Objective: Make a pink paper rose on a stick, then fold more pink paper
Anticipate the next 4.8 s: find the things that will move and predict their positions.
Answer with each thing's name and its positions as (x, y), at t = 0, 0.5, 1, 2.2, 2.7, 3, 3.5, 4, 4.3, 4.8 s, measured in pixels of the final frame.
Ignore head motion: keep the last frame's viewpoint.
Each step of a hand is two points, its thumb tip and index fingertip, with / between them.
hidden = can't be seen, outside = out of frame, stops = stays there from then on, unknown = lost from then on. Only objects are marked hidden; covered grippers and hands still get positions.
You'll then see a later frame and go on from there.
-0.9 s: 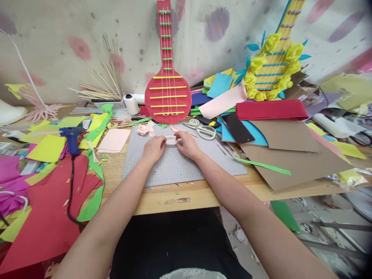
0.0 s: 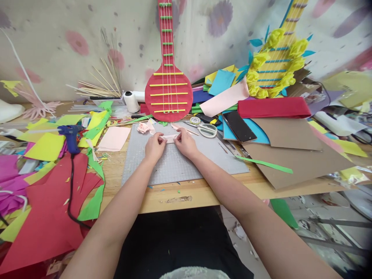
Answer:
left hand: (166, 140)/(164, 135) (165, 141)/(161, 133) (165, 141)/(160, 134) (167, 141)/(171, 141) (172, 142)/(170, 141) (166, 142)/(169, 140) (163, 143)/(167, 138) (165, 135)/(166, 131) (169, 137)/(170, 133) (170, 139)/(171, 137)

